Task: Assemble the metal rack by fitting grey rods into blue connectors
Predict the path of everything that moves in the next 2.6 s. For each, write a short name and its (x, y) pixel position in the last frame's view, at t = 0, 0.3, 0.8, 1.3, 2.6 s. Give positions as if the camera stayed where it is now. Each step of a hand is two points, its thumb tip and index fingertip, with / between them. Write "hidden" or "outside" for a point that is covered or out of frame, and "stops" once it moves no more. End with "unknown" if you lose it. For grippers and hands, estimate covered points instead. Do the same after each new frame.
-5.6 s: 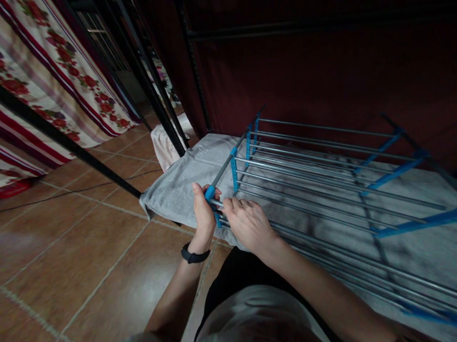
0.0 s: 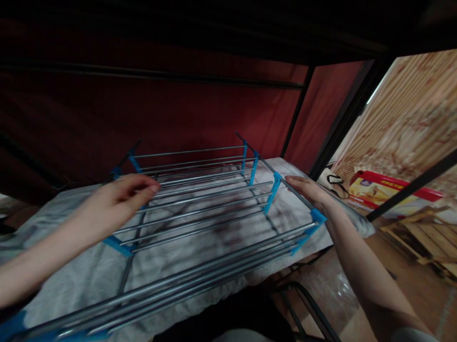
grey metal rod: (191, 204) (191, 204) (194, 195) (198, 193) (192, 196)
right hand: (287, 180)/(283, 180) (279, 177)/(274, 181) (275, 177)/(273, 182) stops

